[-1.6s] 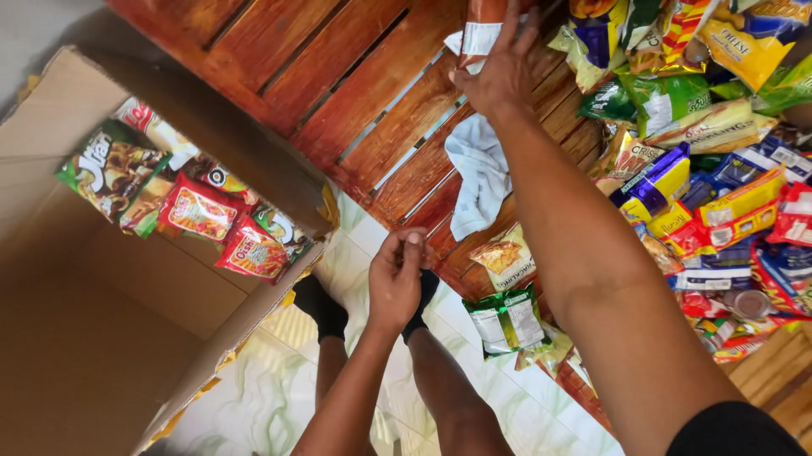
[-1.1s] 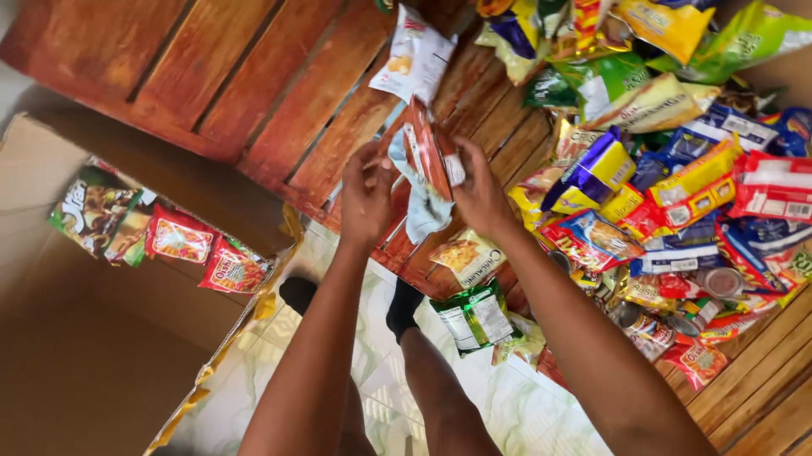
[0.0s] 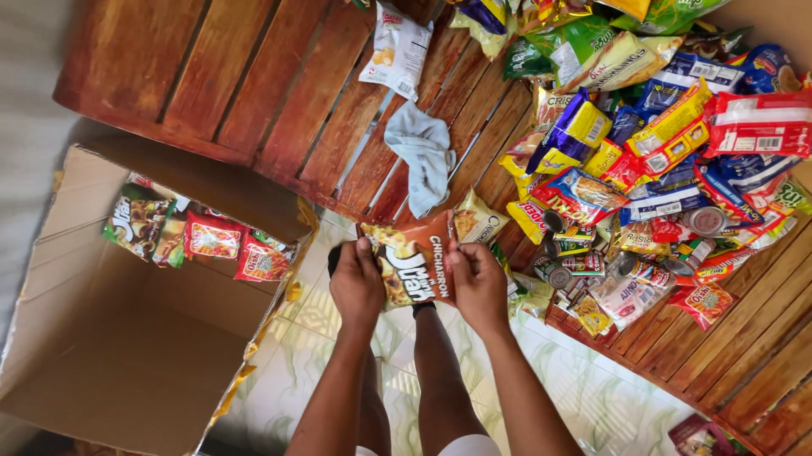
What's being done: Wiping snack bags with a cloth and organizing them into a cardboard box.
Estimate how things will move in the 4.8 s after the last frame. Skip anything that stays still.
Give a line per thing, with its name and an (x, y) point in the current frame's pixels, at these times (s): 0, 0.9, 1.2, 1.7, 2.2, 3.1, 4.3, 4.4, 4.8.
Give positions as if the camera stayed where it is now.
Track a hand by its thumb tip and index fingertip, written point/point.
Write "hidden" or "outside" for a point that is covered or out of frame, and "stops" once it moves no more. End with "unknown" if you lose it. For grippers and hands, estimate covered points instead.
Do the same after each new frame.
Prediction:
brown Mang Juan chicharron bag: (411, 262) (400, 292) (410, 276) (384, 253) (416, 265) hidden outside outside (642, 446)
light blue cloth: (421, 152) (421, 152) (421, 152) (404, 135) (472, 250) outside outside outside outside
left hand: (364, 240)/(367, 257) (337, 259)/(341, 248) (406, 276)/(396, 258) (383, 255)/(371, 241) (395, 260)/(397, 243) (543, 380)/(546, 309) outside outside outside/(605, 406)
right hand: (452, 254)/(451, 254) (413, 278)/(407, 275) (413, 232)/(418, 232) (423, 177)/(405, 131) (460, 257)/(481, 209) outside outside/(692, 405) outside/(698, 430) outside

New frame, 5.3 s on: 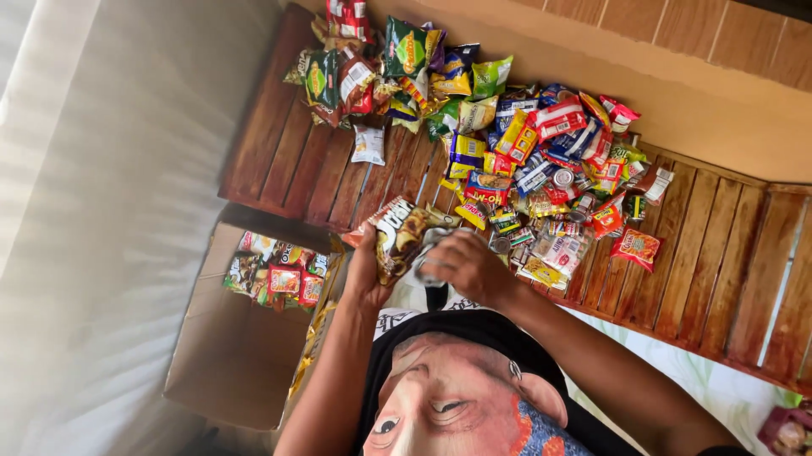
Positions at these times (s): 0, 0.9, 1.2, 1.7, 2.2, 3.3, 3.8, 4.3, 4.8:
brown Mang Juan chicharron bag: (396, 237) (425, 280) (435, 289) (431, 290) (424, 263) (439, 298) (433, 295) (407, 264) (413, 256)
light blue cloth: (431, 252) (437, 253) (443, 246) (461, 252) (447, 246) (436, 244) (454, 248) (424, 252) (429, 271)
left hand: (364, 220)/(394, 211) (445, 292)/(433, 268) (441, 277)/(439, 274) (412, 268)/(426, 265) (443, 306)/(422, 229) (426, 292)/(427, 274) (429, 274)/(423, 276) (379, 247)/(403, 244) (376, 249)/(405, 246)
right hand: (443, 275)/(428, 270) (429, 252)/(431, 232) (428, 253)/(437, 233) (446, 264)/(453, 239) (435, 246)/(431, 233) (423, 257)/(433, 230) (450, 275)/(451, 248) (415, 277)/(419, 241) (425, 290)/(417, 281)

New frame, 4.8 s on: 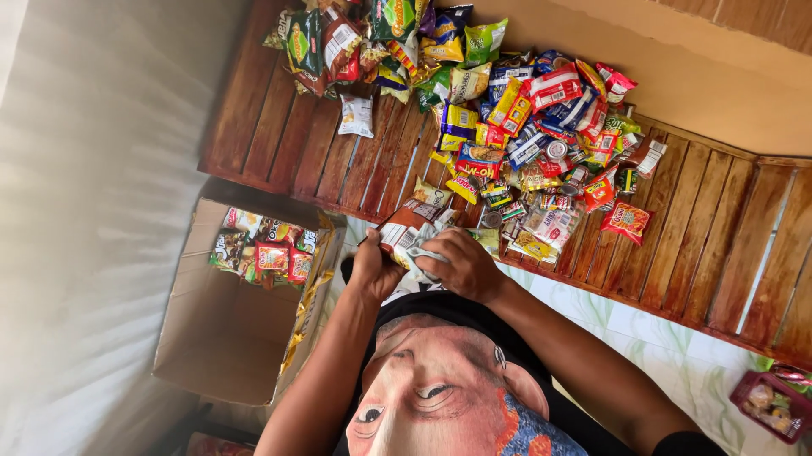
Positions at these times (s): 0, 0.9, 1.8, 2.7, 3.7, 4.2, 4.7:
brown Mang Juan chicharron bag: (409, 233) (426, 256) (359, 258) (314, 271) stops
light blue cloth: (429, 250) (475, 248) (401, 237) (301, 250) (368, 248) (350, 262) (346, 251)
left hand: (370, 226)/(399, 223) (384, 234)/(393, 227) (346, 232)/(349, 227) (305, 243)/(322, 248) (272, 232)/(303, 247) (269, 226)/(299, 243) (269, 237)/(295, 250)
right hand: (425, 269)/(416, 260) (453, 246)/(449, 228) (387, 241)/(402, 226) (308, 262)/(314, 230) (368, 250)/(374, 230) (349, 264)/(353, 240) (350, 269)/(361, 243)

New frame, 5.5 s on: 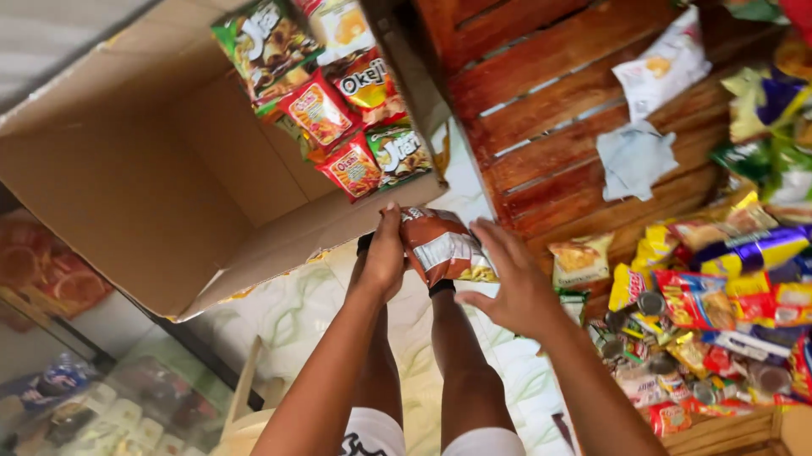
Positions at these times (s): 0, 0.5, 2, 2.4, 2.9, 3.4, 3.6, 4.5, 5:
brown Mang Juan chicharron bag: (443, 247) (374, 190) (370, 102) (356, 146) stops
light blue cloth: (636, 160) (636, 160) (636, 160) (636, 160) (636, 160) (636, 160) (636, 160) (636, 160) (601, 232)
white Loaded snack bag: (662, 67) (662, 67) (662, 67) (662, 67) (689, 92) (556, 262) (550, 273) (524, 255) (525, 266)
left hand: (391, 205)/(416, 211) (338, 151)/(349, 167) (349, 117)/(340, 125) (403, 187)/(407, 184) (555, 217)/(554, 221) (546, 223)/(540, 232) (540, 228)/(536, 224) (493, 208)/(484, 213) (495, 228)/(493, 226)
right hand: (458, 305)/(475, 225) (385, 202)/(391, 193) (370, 123)/(378, 92) (536, 182)/(538, 168) (627, 131)/(675, 106) (526, 299)/(524, 281) (518, 302)/(518, 287) (540, 262)/(549, 247) (580, 238)/(602, 235)

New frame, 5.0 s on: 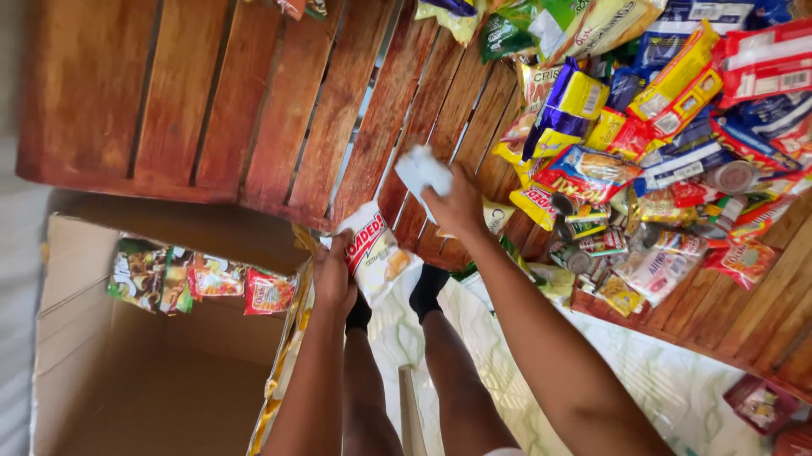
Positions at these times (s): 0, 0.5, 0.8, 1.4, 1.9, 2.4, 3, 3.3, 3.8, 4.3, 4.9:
light blue cloth: (422, 176) (480, 424) outside outside outside outside outside outside outside outside outside
white Loaded snack bag: (376, 253) (451, 358) (538, 448) outside outside outside outside outside outside outside outside
left hand: (346, 239)/(348, 237) (399, 271)/(415, 271) (456, 331)/(466, 334) outside outside (473, 454)/(519, 407) outside outside outside (434, 388)/(474, 393) (443, 379)/(492, 391)
right hand: (425, 188)/(443, 170) (473, 367)/(461, 352) (540, 443)/(508, 410) outside outside outside outside outside outside/(560, 453) outside outside

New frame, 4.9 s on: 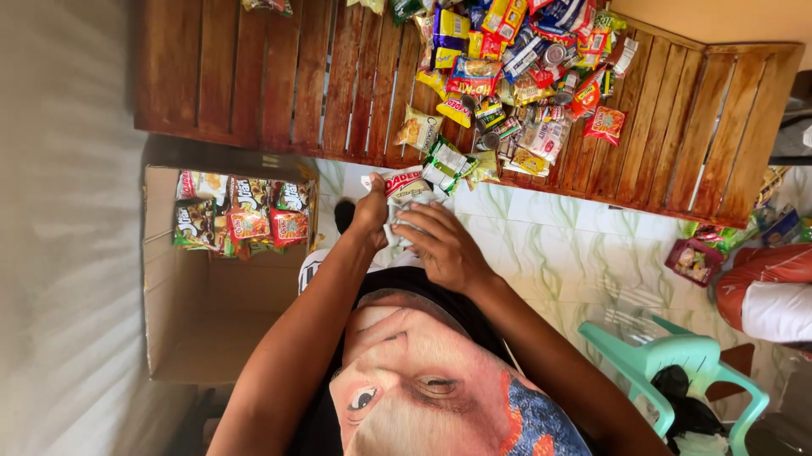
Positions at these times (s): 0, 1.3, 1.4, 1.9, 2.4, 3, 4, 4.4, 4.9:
light blue cloth: (409, 220) (450, 182) (454, 188) (478, 188) (471, 168) (451, 161) (442, 161) (475, 170) (453, 170)
white Loaded snack bag: (403, 193) (443, 236) (444, 242) (439, 227) (425, 200) (423, 184) (404, 159) (411, 166) (444, 221)
left hand: (373, 172)/(406, 184) (420, 180)/(429, 187) (457, 210)/(447, 200) (450, 200)/(448, 197) (445, 207)/(434, 181) (403, 156)/(443, 165) (389, 135)/(429, 140) (391, 136)/(414, 137) (444, 190)/(448, 179)
right hand: (413, 247)/(396, 227) (441, 180)/(445, 158) (441, 189)/(443, 178) (455, 200)/(460, 179) (486, 156)/(477, 144) (444, 132)/(448, 117) (438, 191)/(428, 160) (461, 181)/(473, 152) (447, 151)/(451, 148)

